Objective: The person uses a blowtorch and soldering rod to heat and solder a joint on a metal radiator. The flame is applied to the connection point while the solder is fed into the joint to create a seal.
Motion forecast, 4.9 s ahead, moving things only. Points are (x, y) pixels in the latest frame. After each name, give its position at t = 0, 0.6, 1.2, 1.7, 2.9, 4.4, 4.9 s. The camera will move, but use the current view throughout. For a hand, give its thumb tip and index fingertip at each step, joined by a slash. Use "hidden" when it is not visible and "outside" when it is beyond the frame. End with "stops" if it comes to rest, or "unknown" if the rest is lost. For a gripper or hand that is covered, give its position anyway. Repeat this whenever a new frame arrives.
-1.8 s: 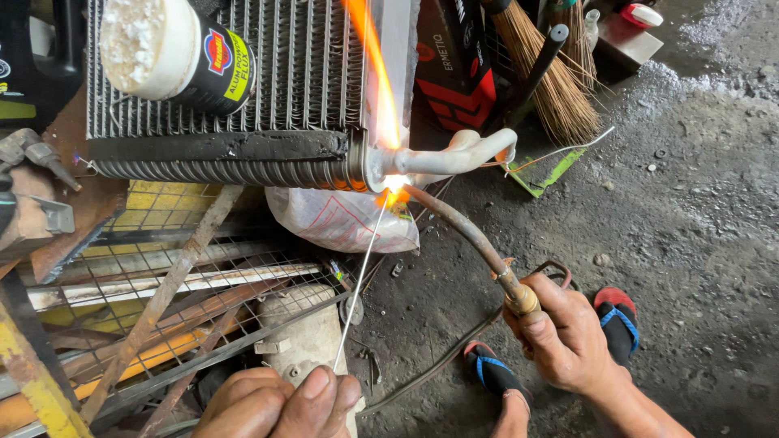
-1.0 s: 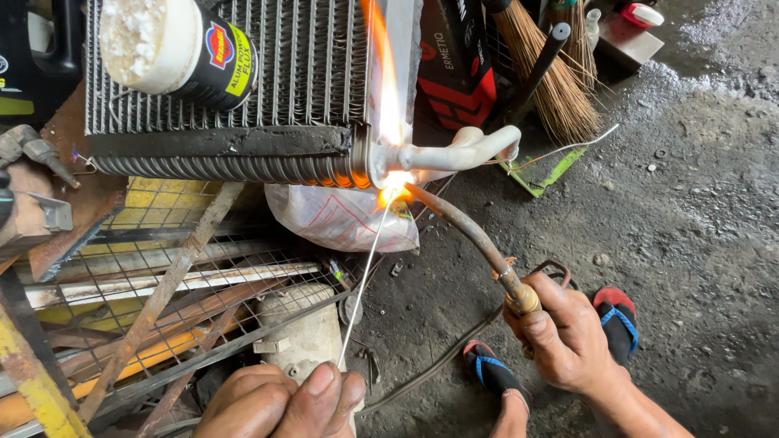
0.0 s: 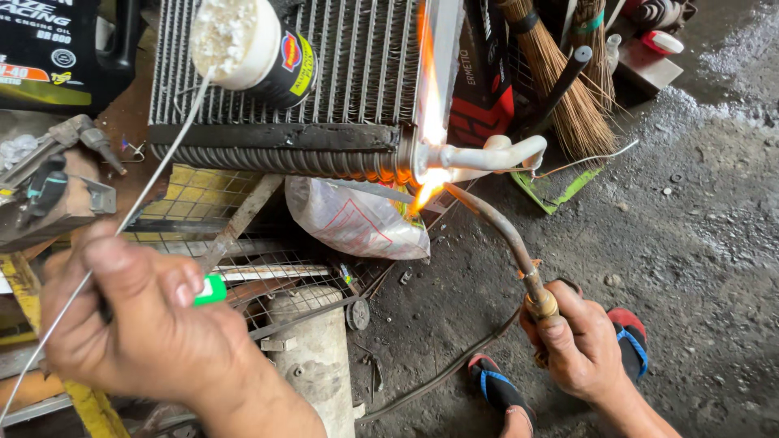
gas torch with curved nozzle: (537, 292) (544, 287) (567, 234) (583, 188) (572, 133) (565, 125) (569, 125)
thin silver soldering rod: (119, 231) (92, 207) (313, 342) (346, 314) (336, 256) (341, 272) (344, 265)
green lighter: (204, 291) (187, 279) (298, 388) (344, 331) (337, 274) (340, 295) (342, 286)
left hand: (116, 249)/(149, 264) (77, 221)/(126, 240) (324, 344)/(302, 339) (355, 290)/(341, 291) (359, 229)/(343, 239) (373, 243)/(356, 253) (379, 235)/(358, 246)
right hand: (544, 320)/(534, 319) (552, 318)/(538, 316) (571, 261)/(563, 258) (585, 214)/(577, 204) (572, 167)/(572, 157) (566, 161)/(575, 159) (568, 160)/(574, 158)

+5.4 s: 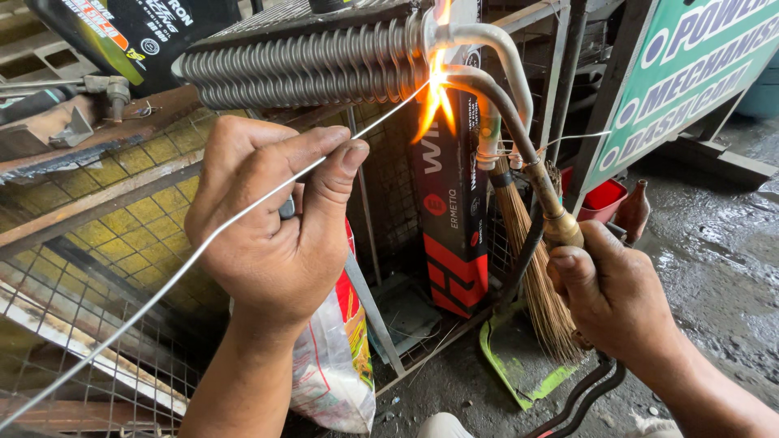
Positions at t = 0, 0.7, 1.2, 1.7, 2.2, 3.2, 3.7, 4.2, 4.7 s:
thin silver soldering rod: (307, 169) (323, 181) (329, 187) (332, 186) (327, 185) stops
green lighter: (287, 207) (309, 216) (317, 218) (320, 216) (312, 218) stops
left hand: (363, 145)/(336, 134) (380, 153)/(353, 137) (383, 156)/(360, 137) (388, 158)/(362, 139) (381, 155)/(358, 139) stops

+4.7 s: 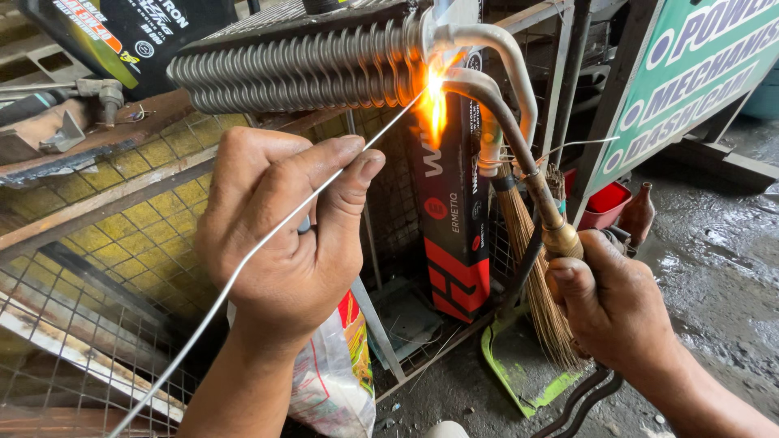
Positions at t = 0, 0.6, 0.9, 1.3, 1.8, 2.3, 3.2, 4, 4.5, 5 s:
gas torch with curved nozzle: (554, 224) (554, 223) (554, 221) (560, 224) (568, 223) (578, 225) (580, 219) (572, 232) (567, 235) (558, 241)
thin silver soldering rod: (320, 190) (319, 185) (316, 177) (225, 125) outside outside outside (221, 109) (265, 111) (245, 115)
green lighter: (304, 225) (301, 222) (298, 215) (217, 170) (207, 95) (202, 54) hidden (223, 146) (265, 145) (234, 153)
left hand: (376, 157)/(350, 145) (376, 156)/(351, 138) (374, 144)/(349, 128) (295, 91)/(267, 90) outside outside outside (314, 97)/(300, 108) (350, 97)/(331, 94) (329, 103)/(310, 101)
right hand: (557, 261)/(563, 268) (559, 256)/(560, 270) (560, 253)/(564, 271) (565, 256)/(567, 268) (574, 255)/(573, 263) (577, 256)/(576, 266) (577, 254)/(578, 271) (575, 277)/(586, 285) (568, 279)/(577, 283) (562, 287)/(574, 292)

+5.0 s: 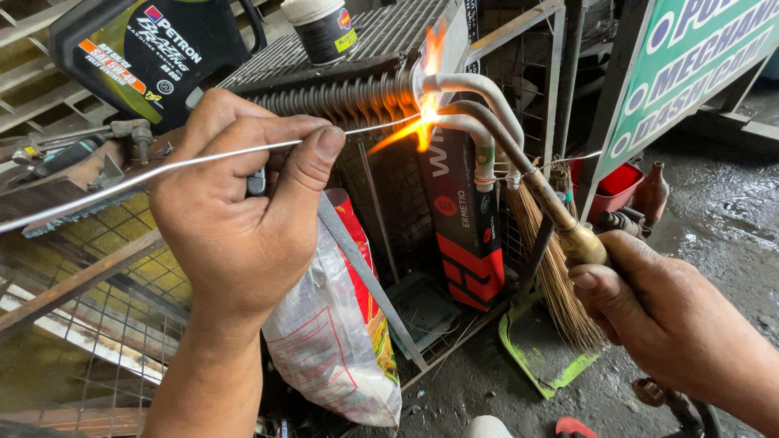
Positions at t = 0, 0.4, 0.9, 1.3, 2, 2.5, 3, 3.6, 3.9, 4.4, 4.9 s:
gas torch with curved nozzle: (573, 231) (572, 236) (569, 239) (570, 242) (568, 243) (567, 244) (561, 247) (555, 249) (556, 244) (553, 249) (551, 249)
thin silver soldering rod: (262, 147) (279, 151) (292, 154) (301, 153) (314, 156) (317, 154) (314, 160) (237, 162) (190, 170) (133, 172) (124, 182)
green lighter: (256, 183) (267, 185) (284, 186) (290, 185) (305, 186) (308, 184) (306, 190) (216, 203) (172, 212) (131, 218) (127, 228)
left hand: (337, 128)/(319, 127) (349, 136)/(329, 130) (364, 140)/(345, 137) (372, 141)/(352, 131) (384, 141)/(362, 130) (383, 142)/(363, 134) (383, 144)/(365, 131) (305, 139)/(278, 138) (247, 175)/(237, 146) (194, 168)/(197, 151) (172, 174)/(188, 150)
right hand: (581, 277)/(594, 281) (582, 281)/(594, 285) (580, 285)/(594, 290) (576, 284)/(593, 290) (578, 289)/(593, 294) (578, 289)/(592, 297) (571, 288)/(587, 295) (561, 290)/(574, 295) (552, 281)/(570, 287) (561, 291)/(568, 296) (556, 287)/(565, 292)

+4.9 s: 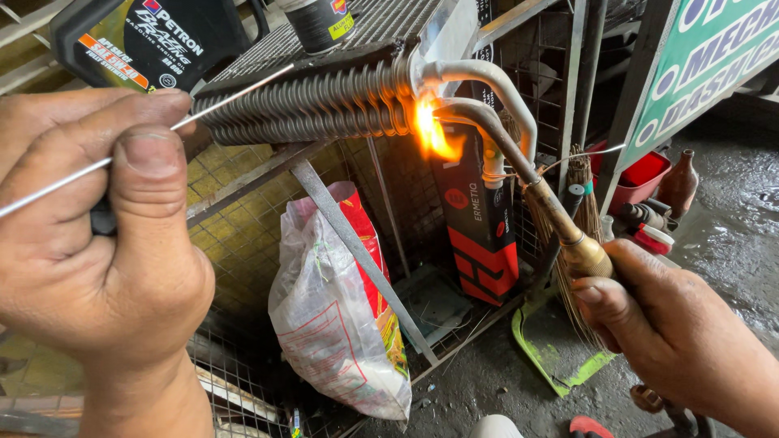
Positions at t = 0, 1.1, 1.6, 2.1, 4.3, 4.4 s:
gas torch with curved nozzle: (577, 242) (574, 243) (574, 241) (575, 243) (597, 283) (609, 326)
green lighter: (103, 219) (87, 209) (83, 214) (80, 214) hidden hidden
left hand: (151, 158)/(173, 129) (158, 146)/(132, 147) (165, 148)/(147, 156) (173, 144)/(154, 159) unknown
right hand: (581, 284)/(590, 290) (576, 285)/(585, 289) (580, 285)/(587, 287) (576, 286)/(586, 290) (598, 327)/(586, 306) (604, 373)/(592, 330)

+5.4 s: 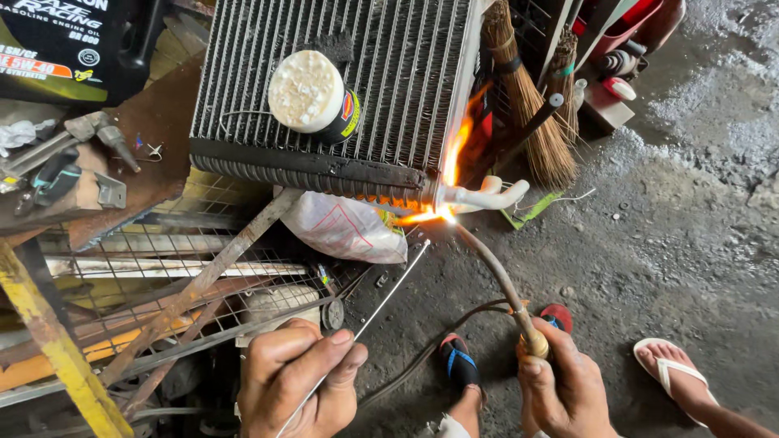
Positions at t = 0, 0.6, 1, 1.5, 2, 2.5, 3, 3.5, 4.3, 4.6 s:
thin silver soldering rod: (331, 367) (349, 377) (353, 374) (362, 359) (363, 361) (364, 360) (366, 361) (347, 348) (116, 238) (108, 204)
green lighter: hidden hidden hidden hidden hidden hidden hidden hidden (194, 289) (189, 261)
left hand: (365, 346)/(340, 338) (381, 346)/(356, 341) (389, 337)/(362, 333) (396, 326)/(371, 319) (386, 344)/(365, 342) (385, 352)/(362, 348) (388, 350)/(367, 350) (316, 367)/(321, 368) (99, 261)/(120, 246) (97, 207)/(118, 190)

